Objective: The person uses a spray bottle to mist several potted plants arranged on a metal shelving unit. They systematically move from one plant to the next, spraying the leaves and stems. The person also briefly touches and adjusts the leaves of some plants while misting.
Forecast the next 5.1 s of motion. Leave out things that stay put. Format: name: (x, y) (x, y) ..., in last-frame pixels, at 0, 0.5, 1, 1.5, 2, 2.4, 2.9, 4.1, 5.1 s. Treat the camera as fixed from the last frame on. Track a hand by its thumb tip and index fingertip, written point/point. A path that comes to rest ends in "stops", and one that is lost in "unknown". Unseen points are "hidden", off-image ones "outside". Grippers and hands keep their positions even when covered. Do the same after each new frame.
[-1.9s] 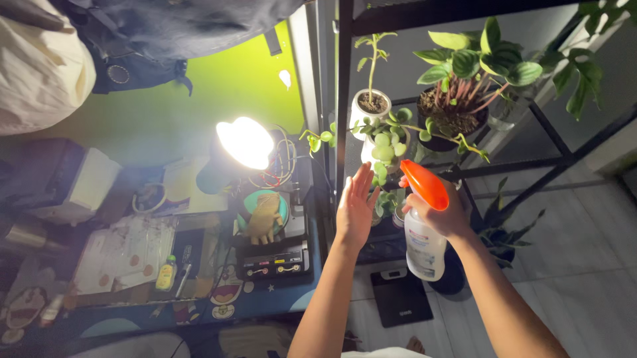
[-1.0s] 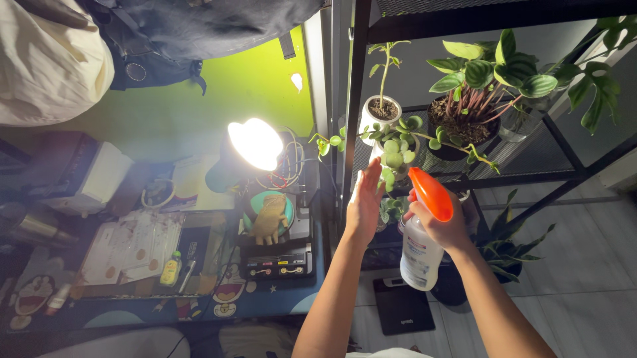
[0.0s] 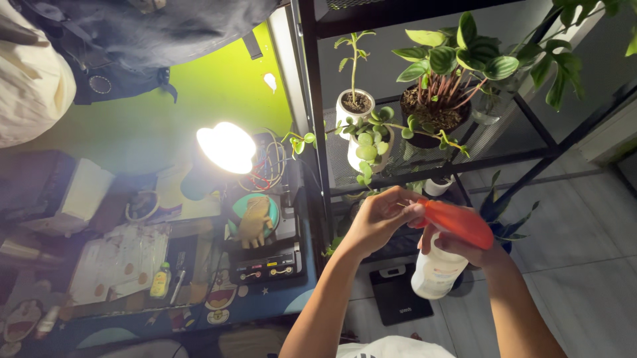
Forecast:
white spray bottle with orange trigger head: (444, 251) (460, 256) (486, 240) (498, 190) (515, 195) (510, 197) (493, 188) (507, 200) (498, 196)
left hand: (419, 207)/(423, 202) (431, 224)/(427, 235) (457, 192)/(458, 205) (422, 143)/(437, 142) (492, 147)/(508, 117) (494, 136)/(502, 117) (469, 130)/(469, 86) (493, 136)/(503, 120) (470, 145)/(482, 127)
right hand: (438, 244)/(418, 216) (448, 258)/(434, 235) (467, 224)/(466, 202) (497, 156)/(493, 127) (499, 177)/(488, 145) (491, 175)/(490, 144) (489, 160)/(488, 125) (492, 174)/(488, 140) (480, 177)/(468, 147)

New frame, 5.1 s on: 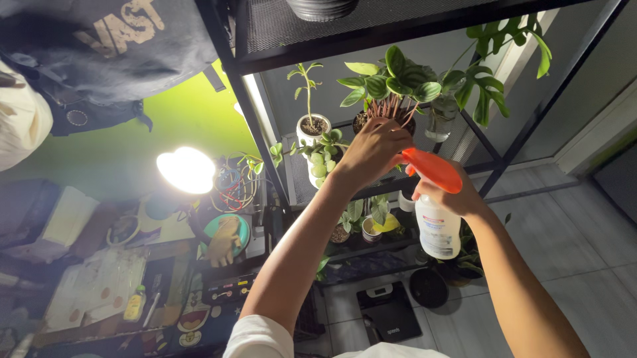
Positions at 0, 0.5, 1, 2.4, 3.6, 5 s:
white spray bottle with orange trigger head: (437, 206) (429, 205) (429, 196) (448, 221) (432, 203) (440, 196)
left hand: (408, 162)/(415, 146) (412, 155)/(414, 140) (394, 151)/(388, 119) (420, 173)/(410, 197) (401, 155)/(403, 128) (390, 136)/(386, 118)
right hand: (421, 190)/(409, 164) (417, 186)/(412, 159) (415, 165)/(414, 156) (433, 216)/(422, 201) (418, 179)/(410, 152) (427, 171)/(422, 159)

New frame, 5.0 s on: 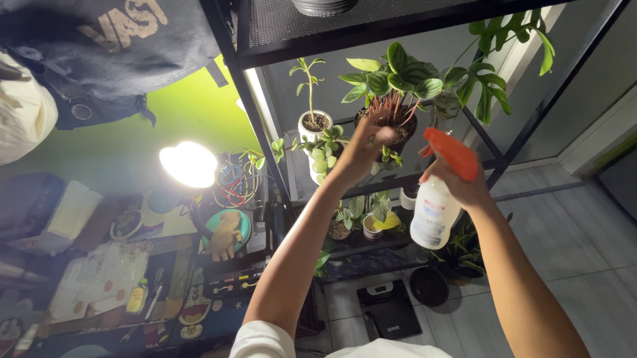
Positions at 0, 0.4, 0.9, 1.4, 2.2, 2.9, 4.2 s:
white spray bottle with orange trigger head: (440, 193) (437, 191) (439, 210) (443, 214) (439, 205) (394, 224) (391, 230)
left hand: (390, 133)/(387, 114) (334, 116)/(345, 105) (409, 162)/(419, 142) (416, 158)/(422, 156) (367, 136)/(365, 121) (305, 140)/(316, 132) (360, 181)/(360, 163)
right hand: (428, 168)/(422, 156) (428, 162)/(423, 138) (429, 188)/(418, 163) (437, 198)/(417, 169) (432, 177)/(425, 150) (375, 200)/(368, 183) (369, 207)/(359, 179)

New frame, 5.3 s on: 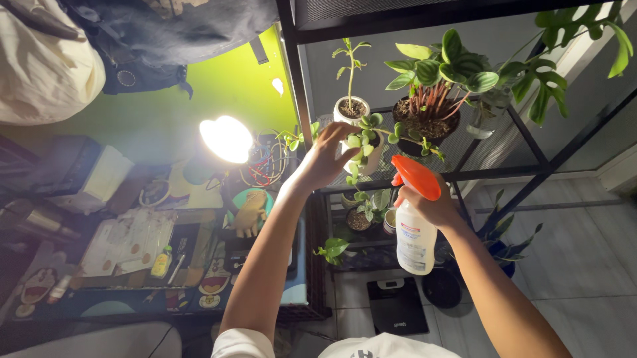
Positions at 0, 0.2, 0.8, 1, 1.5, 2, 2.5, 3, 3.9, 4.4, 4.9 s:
white spray bottle with orange trigger head: (417, 219) (413, 213) (419, 227) (425, 230) (422, 215) (411, 220) (424, 228) (426, 229) (413, 220) (422, 229) (423, 228)
left hand: (358, 152)/(358, 130) (379, 167)/(382, 143) (389, 179)/(395, 165) (383, 194)/(388, 185) (370, 150)/(372, 118) (390, 177)/(397, 153) (394, 179)/(400, 166) (393, 180)/(398, 173) (359, 145)/(359, 128) (394, 175)/(398, 161) (400, 166)/(400, 164)
right hand: (404, 193)/(394, 168) (397, 188)/(393, 167) (405, 202)/(388, 176) (406, 218)/(385, 196) (411, 194)/(404, 169) (395, 194)/(391, 170) (411, 205)/(394, 177) (406, 212)/(394, 185) (401, 193)/(392, 176) (408, 201)/(393, 168) (415, 201)/(400, 172)

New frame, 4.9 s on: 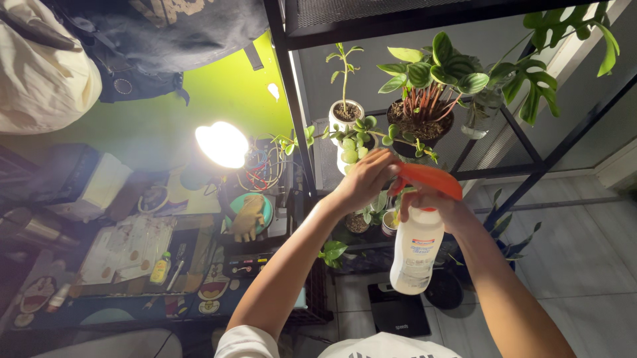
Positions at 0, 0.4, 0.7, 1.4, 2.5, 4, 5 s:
white spray bottle with orange trigger head: (421, 231) (421, 226) (415, 218) (412, 222) (424, 234) (408, 227) (426, 241)
left hand: (395, 169)/(396, 166) (392, 168)/(392, 174) (382, 158)/(386, 162) (389, 177)/(395, 153) (392, 182)/(398, 174) (387, 184)/(390, 162) (398, 193)/(409, 172)
right hand: (412, 204)/(396, 175) (408, 208)/(394, 176) (396, 200)/(390, 172) (396, 197)/(390, 169) (407, 212)/(394, 188) (393, 208)/(387, 188) (413, 219)/(403, 187)

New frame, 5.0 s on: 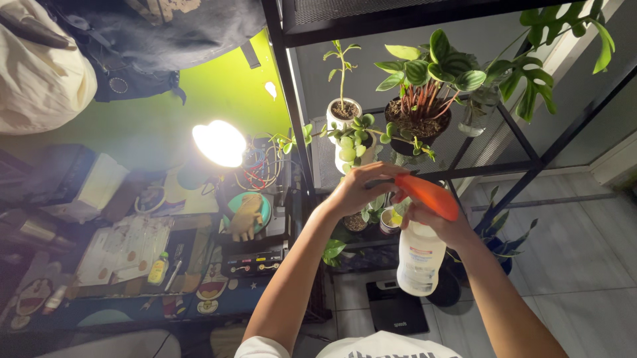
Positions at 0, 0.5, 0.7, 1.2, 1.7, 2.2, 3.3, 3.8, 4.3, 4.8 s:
white spray bottle with orange trigger head: (423, 238) (425, 231) (424, 228) (411, 229) (408, 228) (411, 225) (416, 236) (411, 217) (406, 231) (414, 233)
left hand: (396, 190)/(406, 169) (398, 174)/(401, 193) (398, 175)/(400, 197) (388, 169)/(393, 188) (386, 170)/(385, 195) (339, 133)/(353, 126) (393, 178)/(401, 173) (342, 142)/(342, 130) (382, 181)/(389, 164) (389, 177)/(395, 173)
right hand: (411, 216)/(400, 184) (407, 219)/(403, 201) (403, 218)/(399, 197) (392, 212)/(389, 192) (387, 212)/(384, 193) (401, 201)/(395, 186) (408, 218)/(394, 190) (400, 197)/(395, 180) (396, 208)/(387, 181) (403, 212)/(392, 185)

